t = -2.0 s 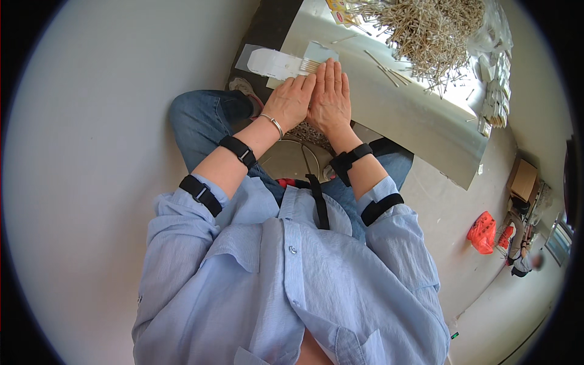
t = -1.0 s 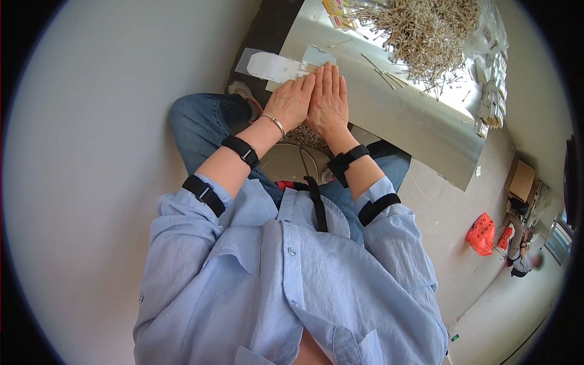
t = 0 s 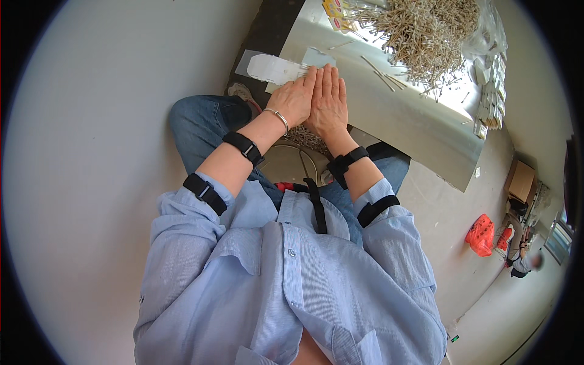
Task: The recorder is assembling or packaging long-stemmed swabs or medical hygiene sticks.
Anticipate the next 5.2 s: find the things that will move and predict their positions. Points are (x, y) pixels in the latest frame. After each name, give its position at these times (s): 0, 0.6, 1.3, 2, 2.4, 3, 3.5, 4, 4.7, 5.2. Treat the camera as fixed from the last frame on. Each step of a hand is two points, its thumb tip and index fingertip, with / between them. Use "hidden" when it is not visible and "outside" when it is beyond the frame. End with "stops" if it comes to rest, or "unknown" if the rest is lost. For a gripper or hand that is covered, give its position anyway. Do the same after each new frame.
first bunch of cotton swabs: (308, 70) (309, 78) (308, 80) (305, 79) (305, 79) (305, 78) (305, 80) (306, 80) (297, 76) (285, 73)
small clear plastic bag: (256, 65) (256, 65) (256, 65) (256, 65) (256, 65) (256, 65) (256, 65) (256, 65) (265, 69) (271, 71)
left hand: (308, 93)/(309, 70) (307, 87)/(310, 59) (303, 70)/(307, 52) (296, 58)/(309, 48) (303, 64)/(313, 54) (302, 63)/(315, 56) (304, 65)/(315, 61) (308, 65)/(315, 56) (257, 87)/(276, 51) (264, 82)/(279, 58)
right hand: (307, 99)/(320, 69) (298, 101)/(320, 70) (291, 103)/(321, 73) stops

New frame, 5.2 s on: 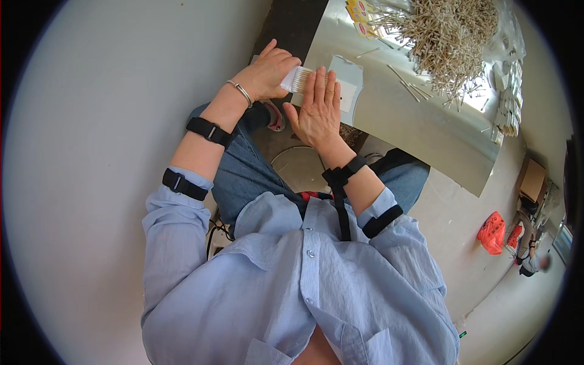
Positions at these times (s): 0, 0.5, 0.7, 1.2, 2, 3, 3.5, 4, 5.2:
first bunch of cotton swabs: (306, 81) (292, 78) (292, 76) (293, 77) (289, 75) (296, 83) (294, 80) stops
yellow label card: hidden hidden hidden hidden hidden (361, 15) (346, 40) (308, 86) (297, 79)
left hand: (283, 89)/(298, 64) (283, 71)/(275, 42) (266, 52)/(277, 47) (281, 56)/(301, 65) (276, 55)/(292, 70) (291, 66)/(280, 79) (294, 64)/(285, 76) (298, 62)/(290, 72) (298, 60)/(292, 70)
right hand: (286, 105)/(315, 73) (271, 101)/(305, 69) (272, 99)/(309, 68) (269, 100)/(306, 68) (267, 105)/(299, 69) (364, 16)/(356, 4) (354, 40)/(349, 26) (315, 82)/(316, 79) (313, 72)/(311, 64)

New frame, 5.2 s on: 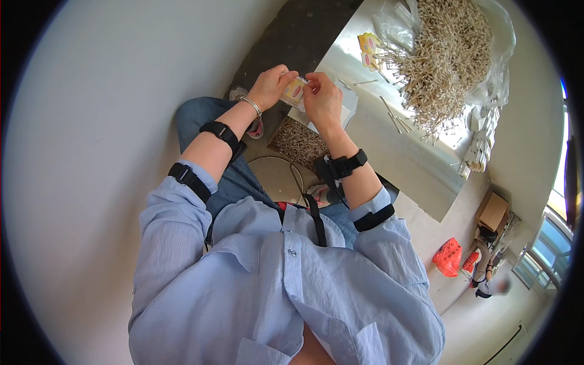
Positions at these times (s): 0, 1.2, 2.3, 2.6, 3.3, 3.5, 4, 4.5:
small clear plastic bag: (289, 89) (276, 83) stops
yellow label card: (295, 91) (284, 85) stops
second bunch of cotton swabs: (396, 119) (391, 113) (363, 125) (363, 124) (361, 124) (360, 125) (355, 122) (352, 120)
left hand: (296, 73)/(286, 81) (333, 126)/(338, 122) (336, 124)/(348, 109) (338, 122)/(349, 104) (335, 123)/(345, 111) (336, 123)/(345, 112) (337, 125)/(343, 112) (338, 123)/(351, 99)
right hand: (308, 88)/(308, 80) (379, 117)/(385, 113) (367, 102)/(368, 101) (357, 118)/(356, 112) (370, 105)/(379, 97) (360, 97)/(368, 86) (351, 100)/(356, 96) (349, 113)/(347, 107)

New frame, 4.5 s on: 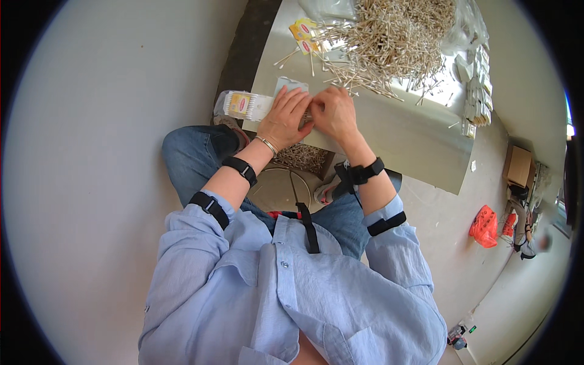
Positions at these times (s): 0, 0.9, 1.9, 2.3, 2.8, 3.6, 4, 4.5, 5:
second bunch of cotton swabs: (308, 115) (313, 113) (315, 114) (311, 112) (304, 111) (299, 107) (297, 110) (304, 109) (306, 109)
left hand: (309, 121)/(311, 93) (310, 122)/(309, 94) (311, 122)/(311, 100) (310, 121)/(307, 89) (300, 114)/(298, 82) (283, 102)/(293, 78) (284, 104)/(294, 79) (282, 102)/(293, 79) (288, 103)/(295, 81)
right hand: (318, 107)/(314, 101) (314, 89)/(320, 86) (331, 58)/(335, 58) (343, 76)/(347, 76) (313, 121)/(317, 99) (289, 137)/(310, 104) (284, 142)/(307, 109) (310, 132)/(331, 104) (311, 139)/(329, 111)

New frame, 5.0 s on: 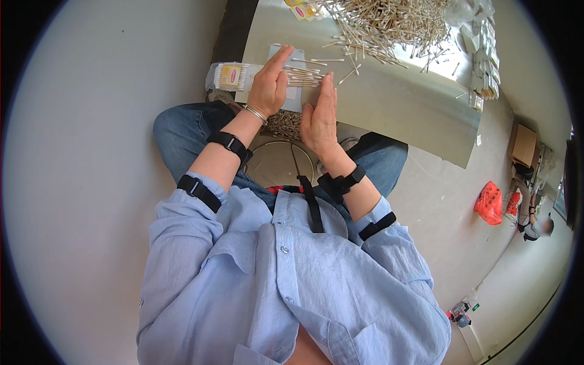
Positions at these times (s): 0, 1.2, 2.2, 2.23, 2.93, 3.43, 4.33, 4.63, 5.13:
second bunch of cotton swabs: (303, 77) (295, 79) (296, 77) (297, 76) (302, 76) (304, 78) (292, 77) stops
left hand: (284, 71)/(290, 48) (283, 67)/(290, 46) (283, 68)/(290, 47) (283, 67)/(290, 47) (288, 71)/(294, 48) (287, 65)/(292, 44) (266, 52)/(275, 36) (271, 57)/(280, 38) (277, 58)/(283, 39)
right hand: (311, 109)/(329, 78) (286, 103)/(307, 70) (294, 94)/(310, 64) (297, 91)/(313, 62) (310, 83)/(323, 57) (321, 78)/(334, 59) (291, 94)/(315, 58) (291, 87)/(309, 58) (302, 78)/(316, 55)

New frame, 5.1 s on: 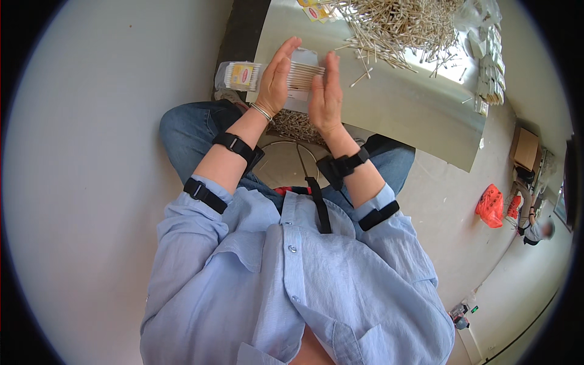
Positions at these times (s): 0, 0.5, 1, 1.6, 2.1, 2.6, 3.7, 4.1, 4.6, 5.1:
single cotton swab: hidden hidden hidden (334, 66) (333, 92) (351, 111) (314, 95) (296, 90) hidden hidden
left hand: (289, 59)/(295, 39) (283, 56)/(292, 39) (286, 56)/(295, 41) (330, 59)/(322, 60) (339, 84)/(332, 83) (352, 103)/(349, 103) (317, 89)/(314, 91) (284, 91)/(275, 73) (290, 96)/(286, 68) (286, 96)/(287, 67)
right hand: (313, 79)/(328, 57) (309, 84)/(310, 80) (310, 83)/(310, 80) (336, 76)/(338, 77) (329, 92)/(326, 97) (347, 117)/(337, 120) (314, 100)/(309, 104) (310, 104)/(312, 101) (310, 97)/(314, 91) (310, 99)/(314, 97)

